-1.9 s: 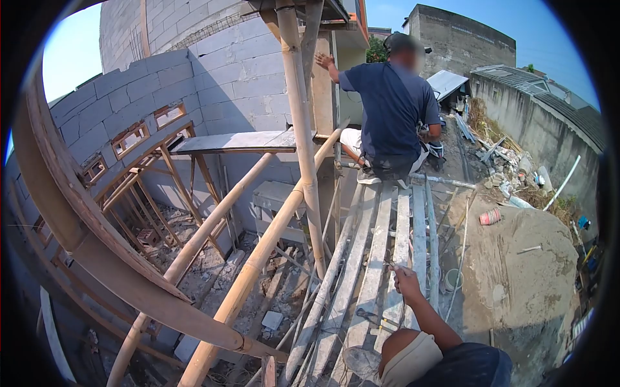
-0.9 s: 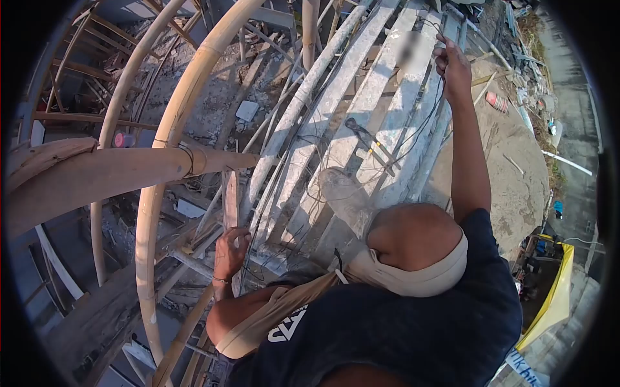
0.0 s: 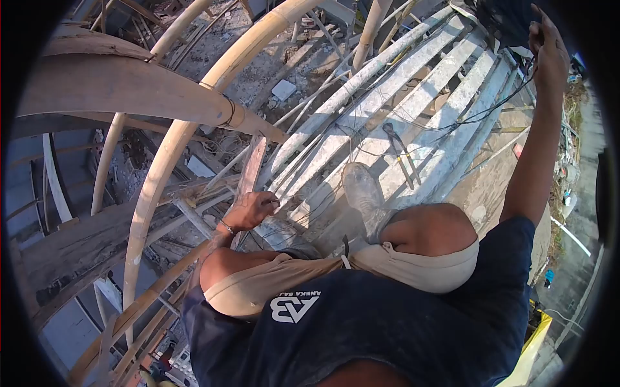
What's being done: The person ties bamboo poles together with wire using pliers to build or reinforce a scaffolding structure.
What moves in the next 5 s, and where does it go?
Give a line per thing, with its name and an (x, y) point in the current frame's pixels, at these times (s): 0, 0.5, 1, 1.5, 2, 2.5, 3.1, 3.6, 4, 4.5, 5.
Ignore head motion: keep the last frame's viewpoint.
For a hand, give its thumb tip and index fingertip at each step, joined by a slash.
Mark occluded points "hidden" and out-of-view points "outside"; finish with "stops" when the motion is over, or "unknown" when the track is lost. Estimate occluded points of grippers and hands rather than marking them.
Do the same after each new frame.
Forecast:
thin dark tie wire: (480, 114) (457, 112) (446, 156) (431, 153) (351, 118) (271, 191) (291, 206) (280, 204) (277, 201) (277, 189) (295, 180)
left hand: (275, 209)/(274, 200) (229, 189)/(219, 173) (209, 214)/(206, 208) (265, 239)/(262, 232) (234, 226)/(248, 229) (238, 211)/(240, 214) (262, 262)/(265, 261) (250, 212)/(252, 207) (251, 209)/(259, 209) (260, 210)/(265, 208) (232, 220)/(236, 216)

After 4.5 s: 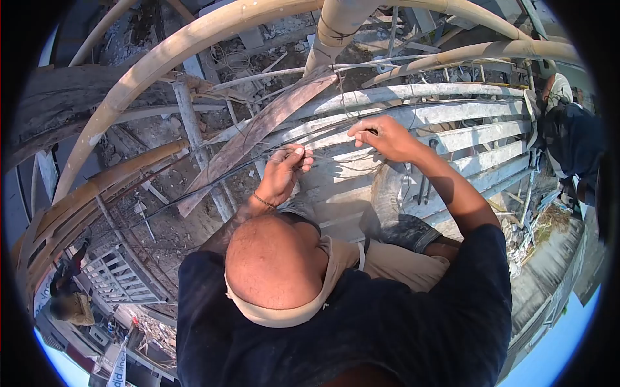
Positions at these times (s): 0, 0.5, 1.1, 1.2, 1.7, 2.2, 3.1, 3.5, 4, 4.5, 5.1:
thin dark tie wire: (341, 138) (377, 145) (369, 126) (361, 132) (353, 129) (348, 138) (336, 158) (335, 153) (338, 131) (336, 125) (330, 154)
left hand: (301, 149)/(307, 150) (264, 143)/(271, 141) (331, 129)/(339, 122) (338, 129)/(347, 122) (341, 130)/(343, 133) (326, 131)/(328, 135) (304, 155)/(303, 159) (293, 148)/(305, 144) (259, 155)/(271, 153) (236, 166)/(243, 162) (226, 163)/(229, 164)
right hand: (361, 136)/(354, 135) (406, 144)/(402, 132) (376, 139)/(378, 142) (370, 145)/(372, 148) (360, 148)/(360, 150) (356, 153)/(364, 151) (351, 177)/(352, 174) (336, 184)/(338, 173) (345, 148)/(345, 151) (359, 137)/(356, 138) (406, 136)/(395, 138)

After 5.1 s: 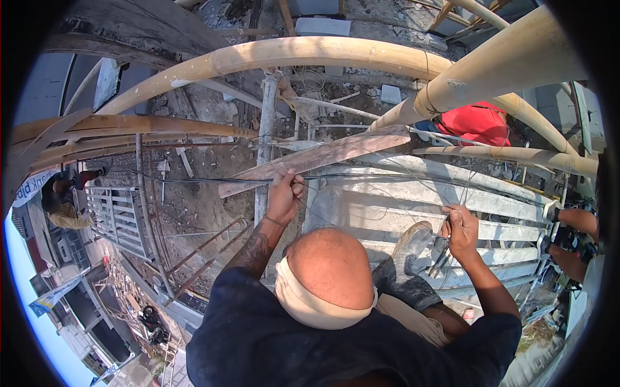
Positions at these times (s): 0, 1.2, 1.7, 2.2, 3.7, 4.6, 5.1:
thin dark tie wire: (387, 203) (348, 171) (335, 164) (338, 157) (556, 199) (501, 289) (492, 252)
short reddish wooden plank: (313, 158) (313, 158) (313, 159) (302, 162) (321, 158) (317, 152) (301, 150)
left hand: (292, 171)/(293, 173) (346, 176)/(354, 188) (340, 173)/(340, 189) (340, 175)/(346, 190) (303, 154)/(280, 141) (290, 138)/(269, 126) (302, 137)/(269, 133)
right hand: (453, 211)/(442, 210) (349, 206)/(350, 194) (372, 156)/(373, 142) (386, 144)/(382, 132) (558, 268)/(561, 244) (530, 348)/(533, 340) (497, 276)/(495, 277)

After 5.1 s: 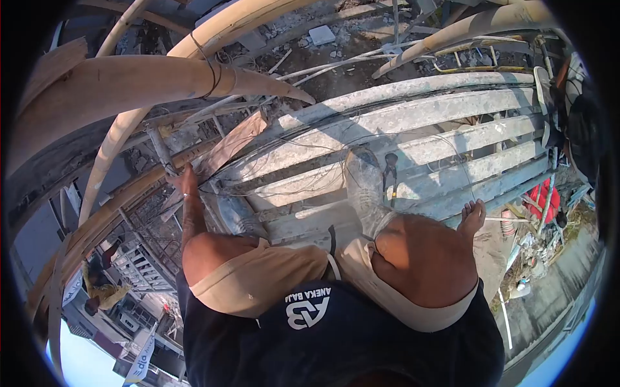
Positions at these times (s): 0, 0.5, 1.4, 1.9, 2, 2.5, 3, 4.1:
thin dark tie wire: (463, 169) (416, 138) hidden hidden hidden hidden (385, 113) (280, 256)
short reddish wooden plank: (218, 155) (211, 160) (207, 163) stops
left hand: (186, 162)/(167, 173) (192, 162)/(182, 159) (336, 171)/(332, 165) (338, 175)/(334, 173) (340, 175)/(337, 173) (342, 175)/(332, 170) (372, 137)/(370, 134) (99, 320)/(151, 298)
right hand: (479, 200)/(479, 200) (406, 156)/(416, 133) (355, 141)/(359, 139) (325, 138)/(324, 123) (315, 133)/(317, 116) (315, 114)/(316, 98) (342, 95)/(339, 79) (586, 139)/(583, 109)

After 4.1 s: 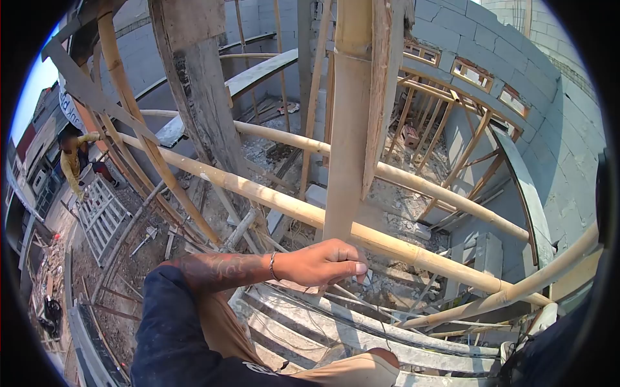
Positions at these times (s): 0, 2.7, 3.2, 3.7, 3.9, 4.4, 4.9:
thin dark tie wire: (376, 310) hidden hidden (491, 310) (548, 293) (511, 348) (491, 328)
metal pliers with yellow-marked handles: hidden hidden hidden (428, 373) (441, 382) stops

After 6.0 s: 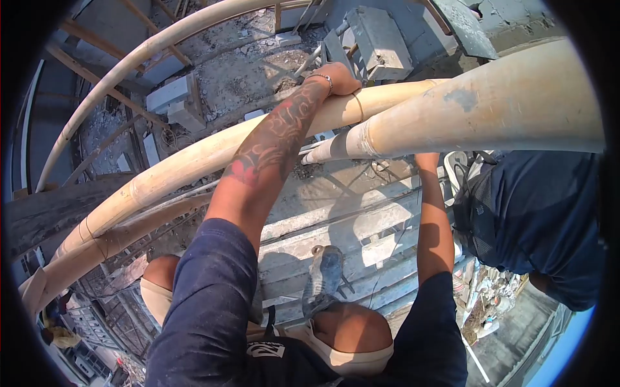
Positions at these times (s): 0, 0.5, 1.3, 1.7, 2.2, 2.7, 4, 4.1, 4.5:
thin dark tie wire: (402, 232) (403, 197) (400, 164) (398, 153) (406, 166) (373, 190) (355, 159) (354, 160) (334, 142)
left hand: (361, 84)/(343, 83) (397, 77)/(390, 74) (410, 110)/(415, 100) (371, 189)/(360, 179) (407, 140)/(408, 140) (357, 256)/(356, 250) (313, 138)/(323, 133) (309, 145)/(317, 138) (321, 113)/(325, 116)
right hand: (415, 137)/(416, 132) (407, 144)/(405, 138) (403, 141)/(395, 150) (396, 158)/(390, 169) (407, 176)/(402, 163) (381, 125)/(374, 121) (384, 159)/(379, 157) (382, 155)/(375, 152) (347, 161)/(369, 138)

